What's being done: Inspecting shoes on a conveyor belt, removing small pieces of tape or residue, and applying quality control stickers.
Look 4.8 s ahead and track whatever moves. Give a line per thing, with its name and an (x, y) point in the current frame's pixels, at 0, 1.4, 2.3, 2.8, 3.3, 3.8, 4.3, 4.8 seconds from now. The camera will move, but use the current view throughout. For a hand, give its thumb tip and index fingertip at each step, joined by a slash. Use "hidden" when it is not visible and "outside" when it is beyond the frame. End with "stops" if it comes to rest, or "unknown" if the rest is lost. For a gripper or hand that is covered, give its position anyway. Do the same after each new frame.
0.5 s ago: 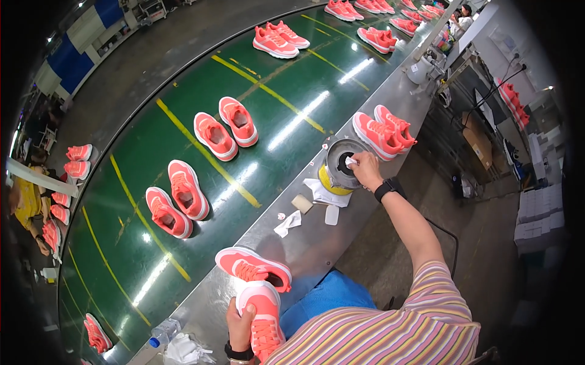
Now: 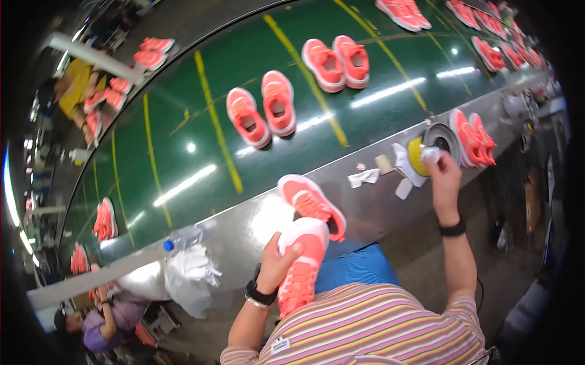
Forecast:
coral pink sneaker: (302, 267) (272, 309) (274, 310) (273, 311) (269, 311) (252, 267) (250, 259) (250, 260)
small white wiping cloth: (430, 154) (270, 268) (269, 271) (275, 275) (277, 266) (269, 226) (256, 233) (251, 232)
left hand: (299, 245)/(294, 235) (266, 293)/(265, 289) (270, 294)/(270, 288) (270, 295)/(271, 290) (269, 295)/(267, 291) (249, 250)/(239, 247) (260, 258)/(238, 238) (259, 257)/(238, 238)
right hand: (421, 160)/(421, 157) (270, 277)/(266, 271) (268, 280)/(268, 275) (271, 281)/(271, 277) (276, 272)/(270, 266) (267, 230)/(266, 224) (257, 233)/(255, 231) (255, 232)/(252, 231)

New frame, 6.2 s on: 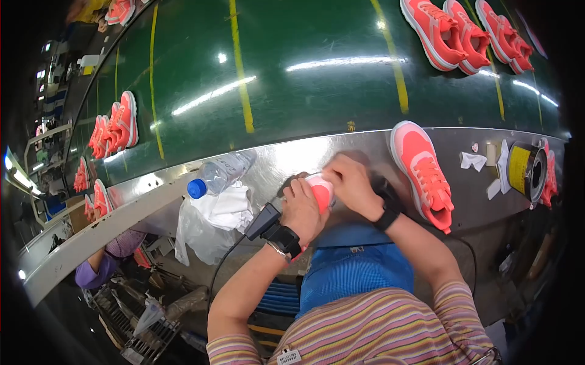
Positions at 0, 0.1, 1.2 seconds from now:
small white wiping cloth: (322, 175) (319, 172) (392, 229)
left hand: (323, 211)/(301, 179) (323, 211)/(302, 179) (326, 197)/(297, 172)
right hand: (328, 174)/(327, 172) (325, 169)/(324, 166) (397, 231)/(397, 228)

